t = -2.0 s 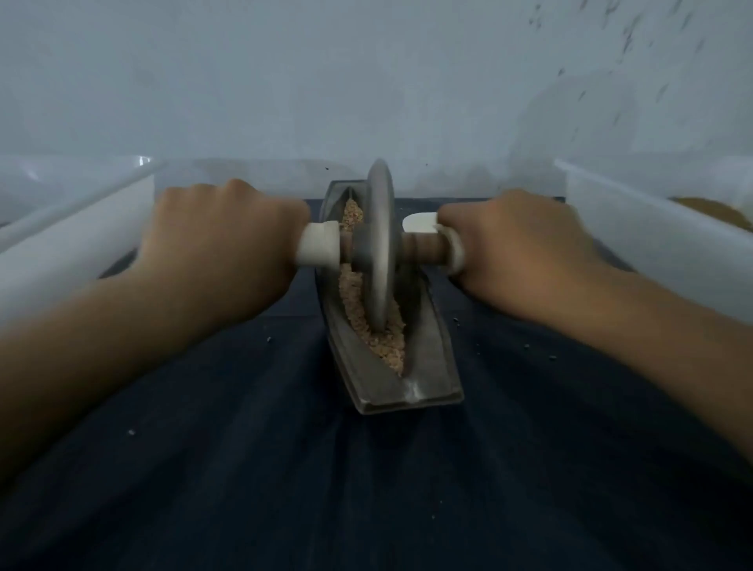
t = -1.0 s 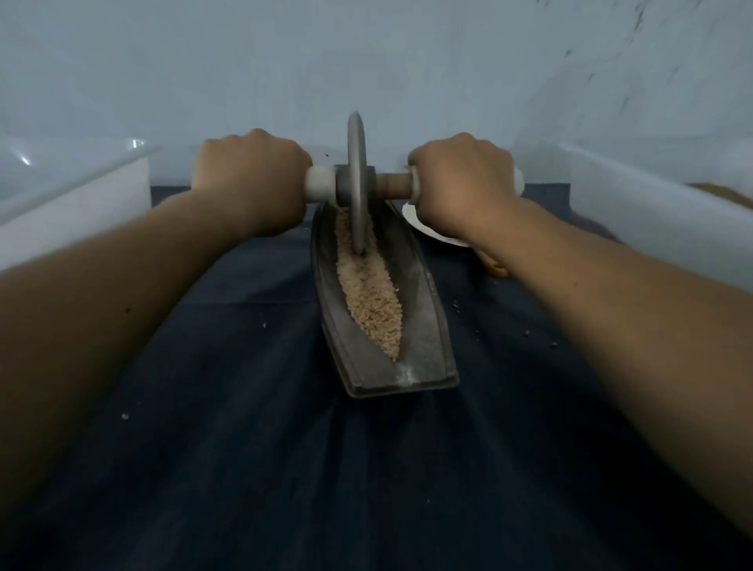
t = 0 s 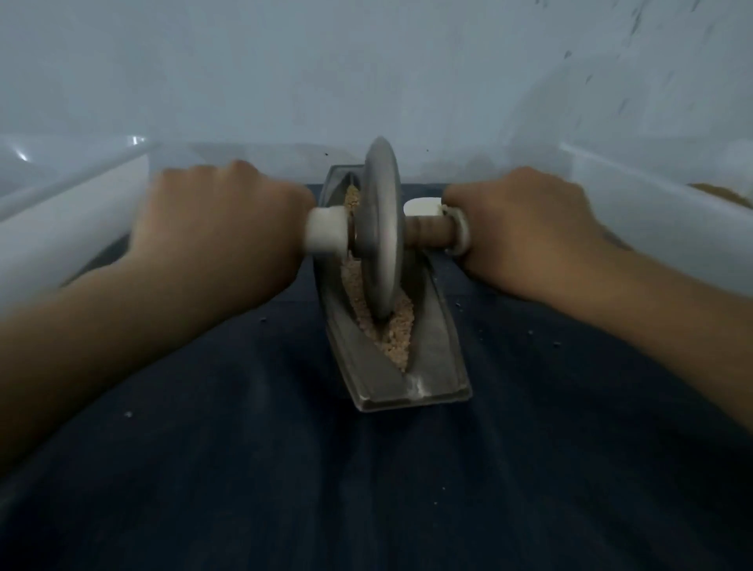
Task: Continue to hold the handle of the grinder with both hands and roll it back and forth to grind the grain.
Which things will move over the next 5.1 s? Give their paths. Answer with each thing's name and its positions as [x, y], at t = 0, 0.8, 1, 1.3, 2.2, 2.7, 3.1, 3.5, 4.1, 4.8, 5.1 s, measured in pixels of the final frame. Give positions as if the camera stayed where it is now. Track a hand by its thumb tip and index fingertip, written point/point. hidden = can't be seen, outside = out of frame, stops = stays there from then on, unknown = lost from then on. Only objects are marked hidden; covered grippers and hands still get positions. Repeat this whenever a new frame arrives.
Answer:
metal grinding wheel with white handles: [380, 230] [375, 189] [378, 229] [361, 197] [375, 234] [374, 222] [371, 186] [375, 221] [361, 219] [367, 198] [372, 238]
left hand: [271, 234]/[269, 231] [297, 186]/[293, 178] [276, 234]/[278, 229] [293, 203]/[288, 198] [273, 242]/[265, 237] [293, 229]/[292, 223] [296, 179]/[293, 176] [285, 219]/[287, 213] [286, 227]/[284, 220] [292, 200]/[288, 198] [278, 260]/[285, 241]
right hand: [464, 240]/[466, 230] [431, 200]/[436, 201] [464, 226]/[470, 228] [437, 201]/[430, 199] [456, 241]/[453, 243] [451, 229]/[449, 235] [431, 206]/[435, 207] [448, 228]/[446, 231] [441, 215]/[447, 212] [434, 211]/[432, 210] [478, 252]/[481, 240]

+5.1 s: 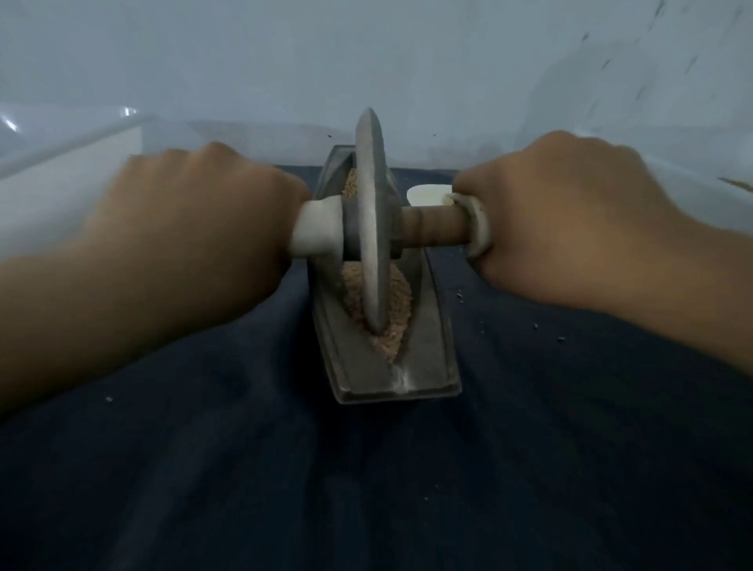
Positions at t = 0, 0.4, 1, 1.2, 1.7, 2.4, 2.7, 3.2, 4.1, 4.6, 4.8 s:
metal grinding wheel with white handles: [373, 224] [364, 172] [360, 174] [378, 221] [362, 197] [393, 223] [368, 170] [361, 176] [366, 223] [368, 202] [376, 225]
left hand: [275, 243]/[283, 224] [289, 182]/[292, 177] [288, 187]/[289, 183] [267, 241]/[260, 226] [299, 213]/[281, 208] [276, 232]/[255, 227] [293, 168]/[293, 162] [285, 179]/[282, 177] [267, 236]/[261, 229] [280, 209]/[278, 204] [272, 230]/[268, 221]
right hand: [484, 242]/[488, 229] [441, 190]/[438, 186] [445, 184]/[440, 184] [483, 223]/[489, 222] [449, 195]/[454, 191] [487, 244]/[476, 236] [437, 187]/[430, 182] [432, 183]/[428, 174] [480, 234]/[487, 221] [443, 199]/[453, 198] [455, 219]/[460, 210]

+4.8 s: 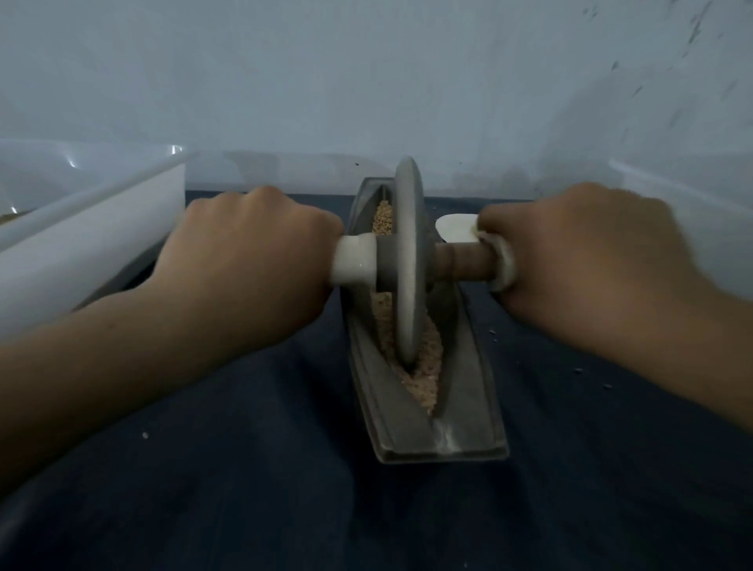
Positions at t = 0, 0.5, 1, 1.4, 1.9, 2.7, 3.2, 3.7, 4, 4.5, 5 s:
metal grinding wheel with white handles: [408, 260] [411, 261] [396, 252] [390, 203] [389, 203] [406, 229] [386, 207] [397, 202] [431, 245] [396, 236] [407, 226]
left hand: [304, 263]/[301, 256] [299, 265]/[301, 253] [304, 264]/[298, 257] [322, 211]/[319, 207] [329, 219]/[321, 208] [324, 229]/[320, 222] [324, 226]/[313, 224] [326, 209]/[318, 201] [325, 259]/[315, 240] [313, 244]/[316, 239] [314, 225]/[320, 219]
right hand: [489, 255]/[495, 247] [513, 285]/[529, 269] [500, 264]/[502, 254] [452, 214]/[452, 206] [456, 209]/[454, 203] [472, 236]/[489, 230] [459, 209]/[467, 205] [459, 212]/[464, 204] [513, 277]/[522, 266] [488, 238]/[486, 236] [480, 242]/[491, 238]

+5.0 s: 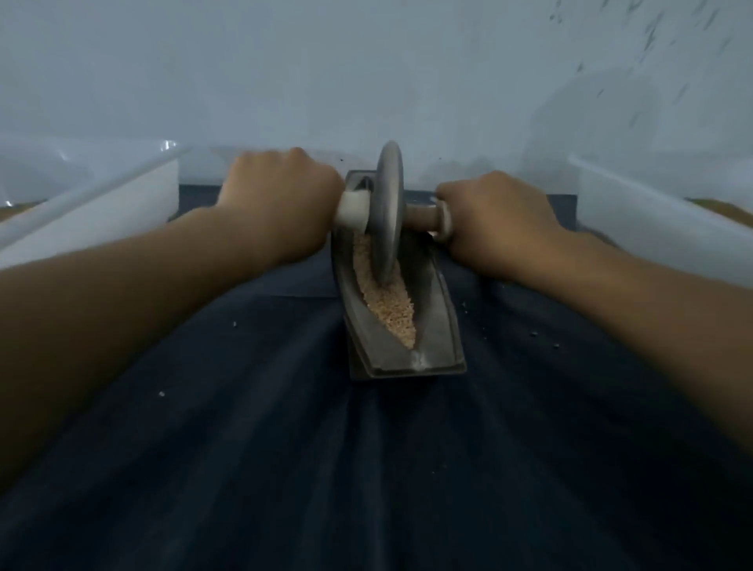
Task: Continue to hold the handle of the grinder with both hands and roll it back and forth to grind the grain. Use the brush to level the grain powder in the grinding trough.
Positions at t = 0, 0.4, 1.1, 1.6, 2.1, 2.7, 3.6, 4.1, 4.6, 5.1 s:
metal grinding wheel with white handles: [387, 213] [376, 191] [372, 188] [379, 198] [387, 226] [378, 222] [386, 234] [363, 202] [381, 189] [352, 189]
left hand: [304, 212]/[308, 207] [304, 197]/[308, 191] [311, 197]/[310, 188] [316, 197]/[315, 191] [304, 231]/[307, 223] [309, 226]/[307, 226] [300, 244]/[302, 236] [309, 209]/[310, 210] [319, 187]/[316, 184] [308, 227]/[304, 229]
right hand: [453, 227]/[461, 223] [442, 204]/[437, 193] [437, 190]/[426, 182] [444, 208]/[440, 204] [458, 233]/[460, 226] [454, 222]/[451, 217] [468, 239]/[473, 230] [440, 201]/[433, 197] [440, 196]/[431, 192] [451, 147]/[412, 93]

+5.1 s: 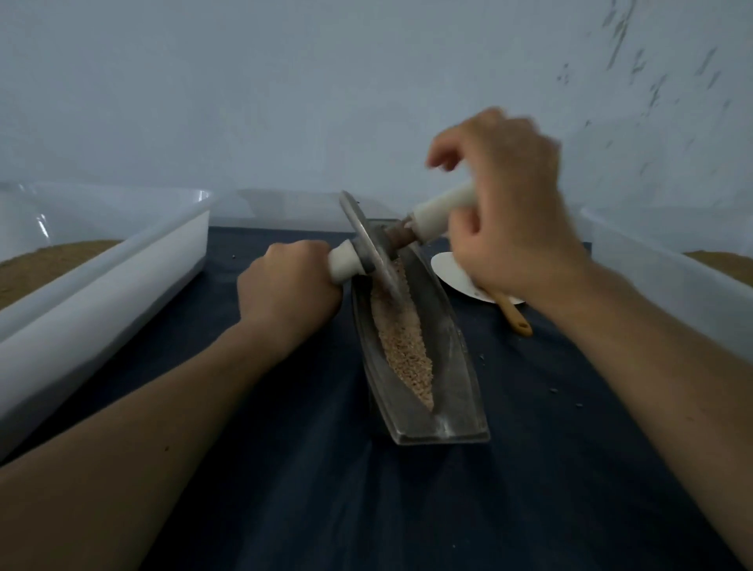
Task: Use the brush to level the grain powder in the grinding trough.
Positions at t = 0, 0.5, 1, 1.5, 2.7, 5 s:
metal grinding wheel with white handles: [373, 245] [285, 201] [275, 196] [271, 194] [270, 194] [278, 196]
small orange-handled brush: [506, 307] [493, 284] [454, 169] [407, 208] [407, 220] hidden
left hand: [328, 276]/[324, 279] [294, 260]/[285, 262] [291, 260]/[282, 259] [290, 258]/[280, 263] [293, 257]/[282, 262] [298, 259]/[284, 263]
right hand: [469, 212]/[433, 164] [489, 324]/[497, 297] [478, 163]/[477, 166] [409, 195]/[409, 206] [389, 219]/[391, 219] unknown

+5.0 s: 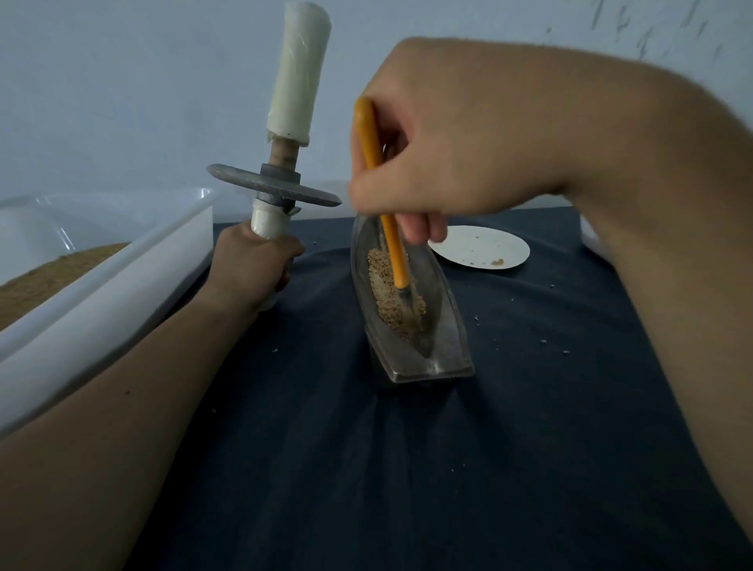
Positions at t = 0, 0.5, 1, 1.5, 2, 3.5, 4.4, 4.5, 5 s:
metal grinding wheel with white handles: [275, 186] [275, 184] [277, 185] [283, 185] [284, 186] [288, 187] [292, 189] stops
small orange-handled brush: hidden [380, 218] [381, 197] [400, 204] [396, 211] [394, 206] [383, 235] [395, 231] [407, 204]

